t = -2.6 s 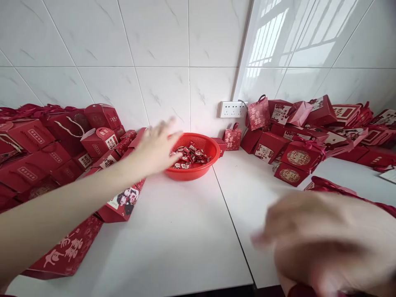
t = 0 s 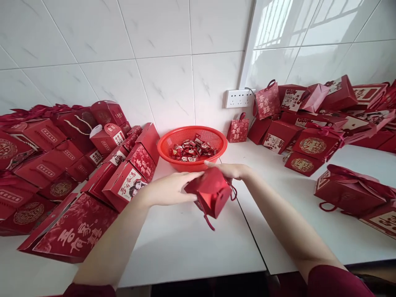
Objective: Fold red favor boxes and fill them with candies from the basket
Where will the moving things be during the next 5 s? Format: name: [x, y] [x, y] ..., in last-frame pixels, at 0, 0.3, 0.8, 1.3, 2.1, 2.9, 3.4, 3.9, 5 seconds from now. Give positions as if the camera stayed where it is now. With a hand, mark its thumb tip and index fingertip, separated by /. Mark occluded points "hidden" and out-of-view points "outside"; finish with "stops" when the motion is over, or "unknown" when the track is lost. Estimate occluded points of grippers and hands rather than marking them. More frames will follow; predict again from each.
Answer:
red favor box with cord handles: [212, 191] [196, 187] [197, 196] [197, 201] [189, 214] [191, 199] [192, 202] [189, 198] [194, 195]
left hand: [197, 196]/[207, 175] [190, 181]/[191, 174] [189, 177]/[178, 188] [184, 181]/[184, 185] [197, 195]/[190, 202] [195, 178]/[189, 184] [197, 195]/[203, 183] [178, 187]/[199, 173] unknown

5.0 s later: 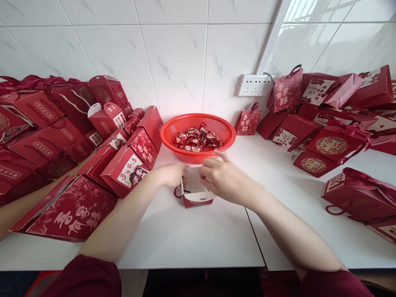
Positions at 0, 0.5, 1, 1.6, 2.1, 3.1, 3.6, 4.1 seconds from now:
red favor box with cord handles: [197, 188] [200, 188] [198, 187] [191, 190] [190, 191] [189, 189] [191, 188] [189, 181]
right hand: [202, 180]/[205, 182] [210, 175]/[217, 184] [211, 175]/[216, 185] [218, 166]/[220, 173] [208, 184]/[206, 187] [207, 181]/[207, 184] [211, 180]/[215, 182] [209, 174]/[209, 179]

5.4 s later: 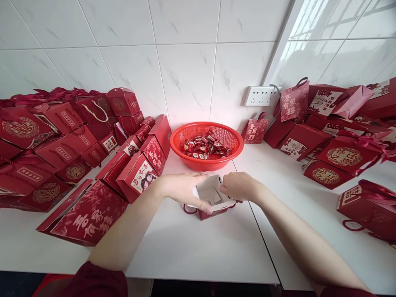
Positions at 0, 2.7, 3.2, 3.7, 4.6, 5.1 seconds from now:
red candy with white label: hidden [221, 150] [205, 193] stops
red wrapped candy: hidden [234, 151] [230, 172] [236, 160] [224, 158] [216, 164]
right hand: [224, 190]/[233, 198] [220, 163]/[225, 162] [223, 168]/[229, 176] [236, 166]/[227, 163] [226, 158]/[232, 192] [221, 168]/[225, 186]

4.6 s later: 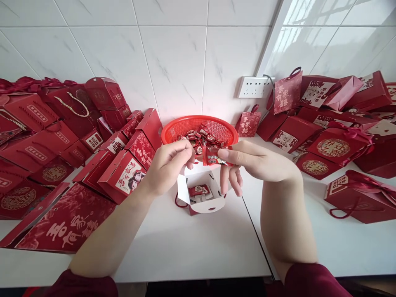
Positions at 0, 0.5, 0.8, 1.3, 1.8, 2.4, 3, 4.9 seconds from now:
red wrapped candy: [213, 156] [204, 162] [200, 156] [199, 152] [198, 148] [200, 126] [201, 136] [193, 160]
left hand: [195, 150]/[193, 166] [202, 158]/[193, 172] [194, 150]/[188, 167] [201, 161]/[204, 158] [192, 149]/[188, 157] [197, 130]/[199, 139] [198, 134]/[192, 148] [194, 162]/[196, 118]
right hand: [216, 156]/[223, 192] [210, 168]/[216, 187] [208, 157]/[214, 163] [212, 148]/[203, 149] [206, 155]/[210, 164] [198, 142]/[202, 157] [210, 139]/[212, 155] [244, 140]/[228, 125]

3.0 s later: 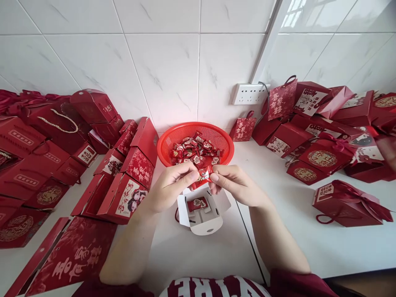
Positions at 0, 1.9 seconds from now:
red wrapped candy: [202, 176] [198, 221]
left hand: [199, 173]/[193, 184] [197, 208]/[196, 151]
right hand: [211, 177]/[213, 191] [246, 193]/[231, 188]

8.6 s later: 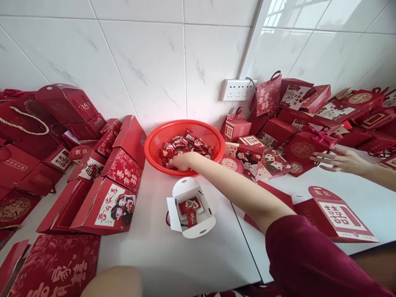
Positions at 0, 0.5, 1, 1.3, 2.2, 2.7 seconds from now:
dark candy with red wrapper ends: hidden hidden [189, 156] [186, 156] [187, 163] [202, 176]

